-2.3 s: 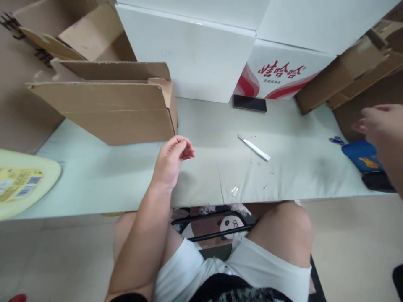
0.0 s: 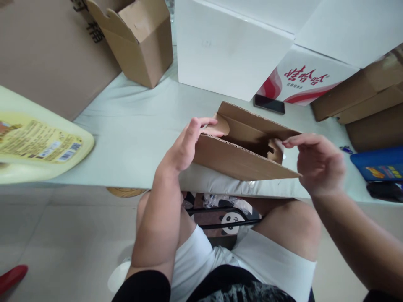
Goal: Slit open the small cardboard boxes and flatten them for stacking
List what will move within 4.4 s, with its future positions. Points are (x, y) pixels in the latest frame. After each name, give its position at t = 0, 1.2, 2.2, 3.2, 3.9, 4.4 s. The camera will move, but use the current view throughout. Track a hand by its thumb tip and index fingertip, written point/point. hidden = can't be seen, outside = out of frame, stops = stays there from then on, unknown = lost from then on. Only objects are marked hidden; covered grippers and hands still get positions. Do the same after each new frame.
small taped cardboard box: (242, 147) (256, 117) (235, 135) stops
white utility knife: hidden hidden (272, 146) (271, 150) (260, 153) (274, 155)
left hand: (204, 115)/(218, 128) (200, 116)/(206, 133) (227, 141)/(235, 136) stops
right hand: (321, 160)/(290, 152) (291, 179)/(301, 134) (275, 153)/(278, 145) (261, 156)/(263, 151) (254, 157)/(254, 156) (267, 159)/(265, 156)

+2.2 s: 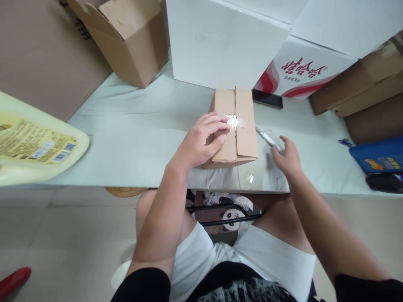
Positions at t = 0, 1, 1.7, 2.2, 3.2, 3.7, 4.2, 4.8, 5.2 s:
small taped cardboard box: (232, 130) (232, 130) (231, 131) (232, 131) (231, 132) (231, 131) (233, 131) (247, 124) (230, 105)
white utility knife: (271, 141) (268, 144) (257, 147) (271, 149) (258, 147) (257, 156) (310, 158) (278, 139) (281, 143)
left hand: (224, 137)/(232, 132) (226, 136)/(232, 131) (224, 136)/(232, 132) (225, 135)/(232, 131) (224, 135)/(231, 132) (222, 136)/(230, 132) (222, 134)/(231, 131) (236, 129)/(241, 125) (206, 132)/(206, 117)
right hand: (273, 148)/(276, 140) (258, 150)/(260, 145) (251, 151)/(250, 150) (264, 152)/(262, 150) (253, 151)/(251, 151) (249, 156)/(248, 158) (291, 165)/(294, 157) (269, 153)/(268, 144) (256, 144)/(250, 137)

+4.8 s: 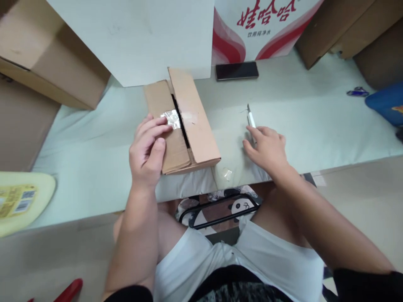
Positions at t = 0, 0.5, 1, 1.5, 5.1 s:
small taped cardboard box: (181, 126) (178, 101) (175, 103) (191, 114) (181, 102)
left hand: (165, 137)/(175, 129) (159, 142)/(156, 124) (179, 142)/(167, 125) (184, 158)/(172, 151) unknown
right hand: (246, 141)/(246, 129) (222, 138)/(219, 129) (216, 147)/(209, 133) (225, 148)/(223, 119) (241, 128)/(233, 123)

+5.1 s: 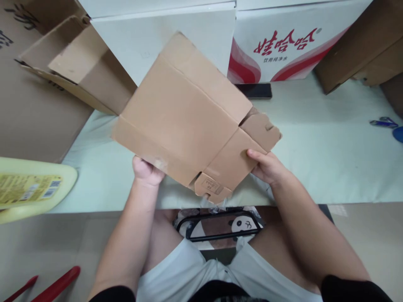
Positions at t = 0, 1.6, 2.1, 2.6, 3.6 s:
small taped cardboard box: (192, 122) hidden hidden (339, 73) (339, 73)

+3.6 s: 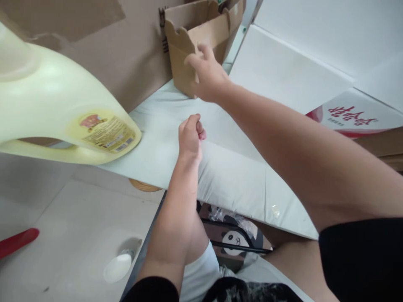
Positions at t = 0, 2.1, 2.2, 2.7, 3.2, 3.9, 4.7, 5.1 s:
small open cardboard box: (196, 50) (216, 98) (213, 104) (233, 130) (272, 142) (277, 137) (280, 138) (286, 140)
small open cardboard box: hidden (204, 30) (204, 30) (215, 73) stops
left hand: (199, 114)/(191, 129) (147, 114)/(150, 127) (150, 113)/(153, 126) (184, 111)/(183, 129) (258, 142)/(256, 142) (268, 169)/(259, 167) (266, 166)/(258, 164) (265, 168)/(260, 165)
right hand: (194, 84)/(188, 69) (216, 19)/(212, 55) (226, 29)/(219, 65) (264, 77)/(254, 79) (318, 166)/(297, 148) (294, 187)/(291, 168) (287, 186)/(289, 172) (286, 187)/(288, 178)

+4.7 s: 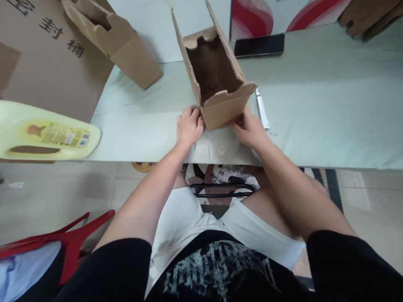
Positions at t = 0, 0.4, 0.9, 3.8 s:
small open cardboard box: (214, 75) (219, 73) (221, 77) (217, 96)
left hand: (202, 115)/(203, 117) (201, 117)/(204, 117) (202, 118)/(204, 118) (164, 104)/(174, 106)
right hand: (231, 126)/(232, 110) (232, 127)/(235, 117) (234, 127)/(236, 115) (227, 135)/(247, 96)

